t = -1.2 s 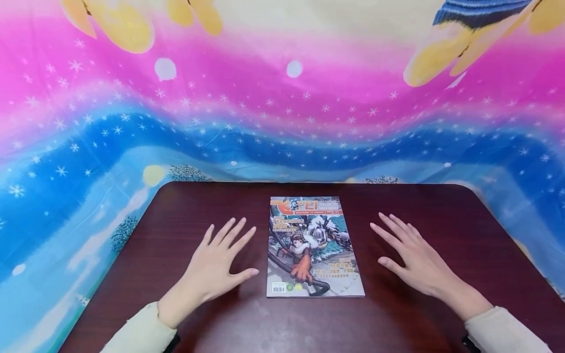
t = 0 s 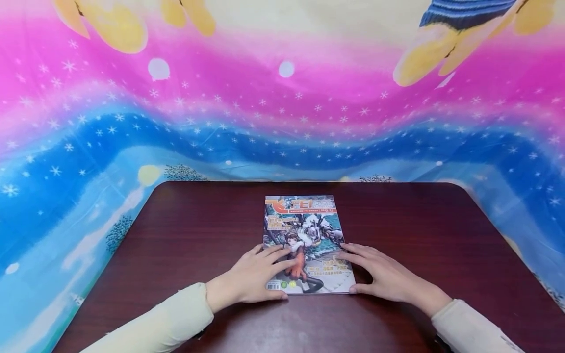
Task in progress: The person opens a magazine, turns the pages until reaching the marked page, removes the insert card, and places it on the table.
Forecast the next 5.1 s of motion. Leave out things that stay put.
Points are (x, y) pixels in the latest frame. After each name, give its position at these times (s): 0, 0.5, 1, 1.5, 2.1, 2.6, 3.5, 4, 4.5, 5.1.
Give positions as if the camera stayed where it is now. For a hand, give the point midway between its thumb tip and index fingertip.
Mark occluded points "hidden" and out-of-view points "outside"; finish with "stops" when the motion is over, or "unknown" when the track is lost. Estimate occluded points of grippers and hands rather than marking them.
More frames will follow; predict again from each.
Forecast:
illustrated magazine: (305, 243) (305, 242) (305, 242) (305, 240) (305, 240) (301, 241) (267, 240) stops
left hand: (296, 279) (304, 279) (327, 277) (339, 267) (323, 252) (269, 231) (194, 253) (193, 266) (195, 271) (198, 276)
right hand: (345, 274) (344, 276) (343, 267) (344, 259) (357, 253) (353, 262) (350, 269) (350, 275) stops

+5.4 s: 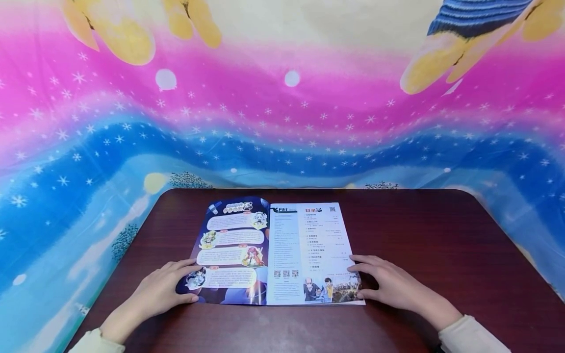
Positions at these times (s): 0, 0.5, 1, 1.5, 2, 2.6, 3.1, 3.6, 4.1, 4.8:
left hand: (204, 284) (203, 285) (217, 281) (280, 273) (333, 270) (317, 251) (286, 240) (258, 238) (230, 243) (210, 263)
right hand: (356, 284) (355, 280) (353, 273) (351, 265) (346, 258) (350, 250) (353, 255) (358, 262) (359, 272) (359, 285)

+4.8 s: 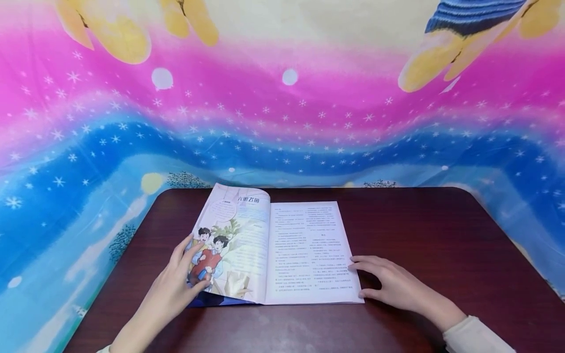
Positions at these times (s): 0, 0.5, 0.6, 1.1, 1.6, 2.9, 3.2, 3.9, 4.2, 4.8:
left hand: (209, 263) (210, 281) (209, 282) (207, 284) (209, 284) (212, 284) (230, 275) (290, 266) (314, 263) (323, 262)
right hand: (358, 283) (358, 284) (358, 284) (358, 285) (356, 280) (352, 263) (348, 259) (338, 251) (333, 249) (327, 249)

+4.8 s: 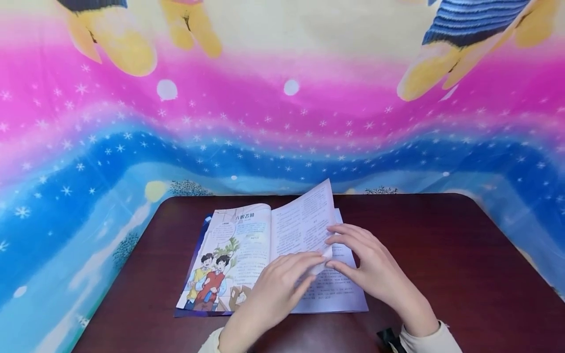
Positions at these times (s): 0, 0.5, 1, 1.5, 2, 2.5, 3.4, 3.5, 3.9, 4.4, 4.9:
left hand: (325, 268) (325, 270) (311, 259) (269, 247) (216, 254) (204, 273) (201, 288) (200, 289) (203, 292) stops
right hand: (329, 255) (325, 257) (335, 256) (341, 261) (353, 259) (354, 267) (357, 279) (357, 280) (356, 286) (354, 282) (352, 278)

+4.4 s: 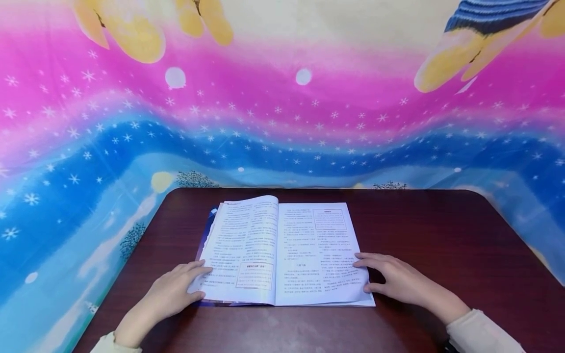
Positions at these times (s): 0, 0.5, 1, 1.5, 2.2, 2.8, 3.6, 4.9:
left hand: (211, 285) (211, 286) (211, 285) (236, 269) (316, 265) (334, 270) (333, 261) (320, 251)
right hand: (362, 279) (360, 274) (360, 270) (361, 267) (357, 259) (347, 253) (342, 246) (349, 244)

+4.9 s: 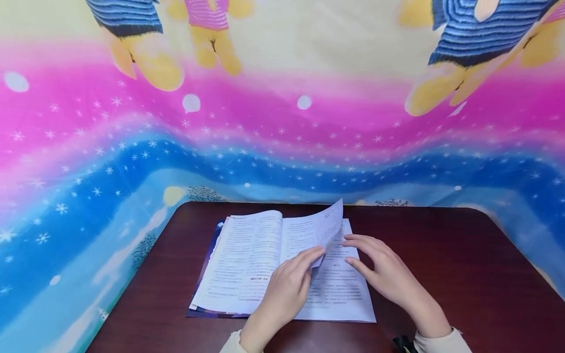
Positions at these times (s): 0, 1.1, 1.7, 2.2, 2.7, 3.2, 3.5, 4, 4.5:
left hand: (319, 261) (281, 247) (260, 252) (226, 259) (219, 273) (215, 285) (211, 291) stops
right hand: (347, 255) (370, 247) (383, 247) (381, 258) (369, 272) (369, 284) (366, 288) (365, 296) (361, 295)

